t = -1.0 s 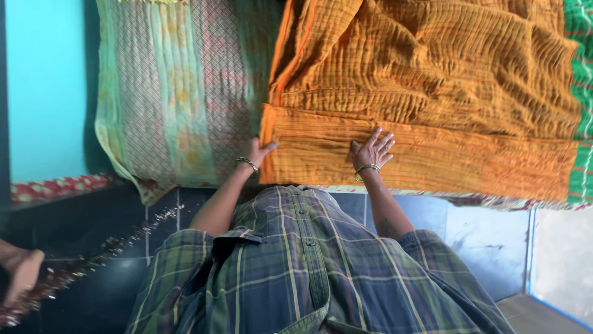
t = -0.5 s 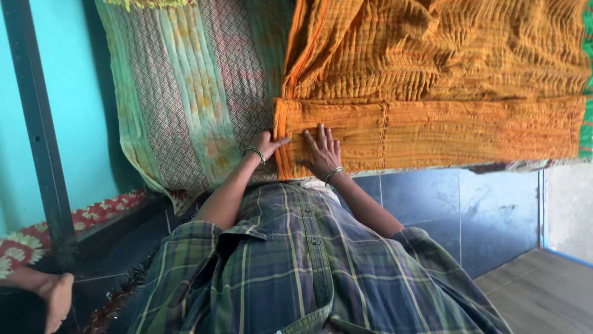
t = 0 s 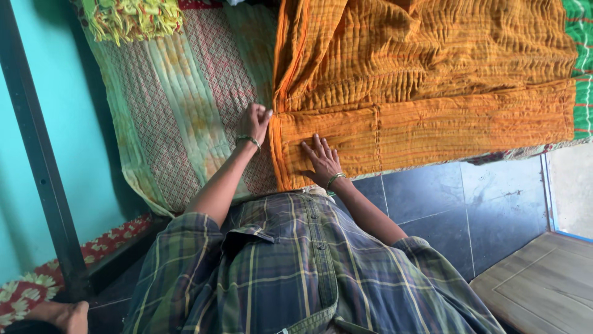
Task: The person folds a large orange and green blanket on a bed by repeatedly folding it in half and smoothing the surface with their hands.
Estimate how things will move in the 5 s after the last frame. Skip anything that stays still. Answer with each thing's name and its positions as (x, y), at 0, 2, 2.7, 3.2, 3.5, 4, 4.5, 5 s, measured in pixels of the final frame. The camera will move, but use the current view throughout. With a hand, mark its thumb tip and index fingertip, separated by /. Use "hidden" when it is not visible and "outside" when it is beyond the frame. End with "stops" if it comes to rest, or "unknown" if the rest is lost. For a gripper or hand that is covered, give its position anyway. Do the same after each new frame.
orange and green blanket: (424, 61) (405, 34) (410, 31) (411, 34) (414, 37) (419, 47) (418, 65) (413, 71)
left hand: (271, 113)/(261, 111) (269, 60)/(260, 65) (273, 22)/(255, 5) (268, 6)/(256, 8) (259, 1)/outside (274, 39)/(255, 13) (306, 149)/(302, 119) (296, 160)/(279, 155)

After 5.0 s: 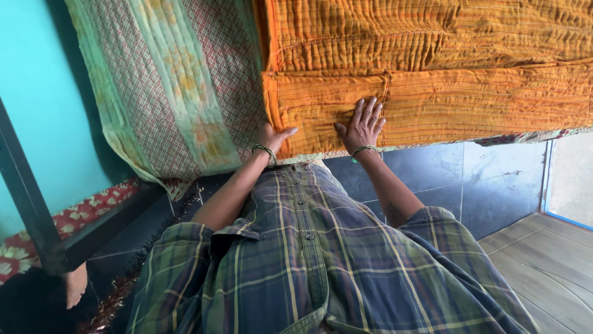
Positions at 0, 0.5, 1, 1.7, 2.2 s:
left hand: (294, 131)/(276, 124) (290, 140)/(277, 136) (303, 131)/(298, 110) (306, 139)/(301, 107) (361, 127)/(337, 97)
right hand: (336, 124)/(363, 100) (293, 155)/(306, 120) (296, 166)/(296, 125) (369, 138)/(393, 111) (395, 146)/(415, 112)

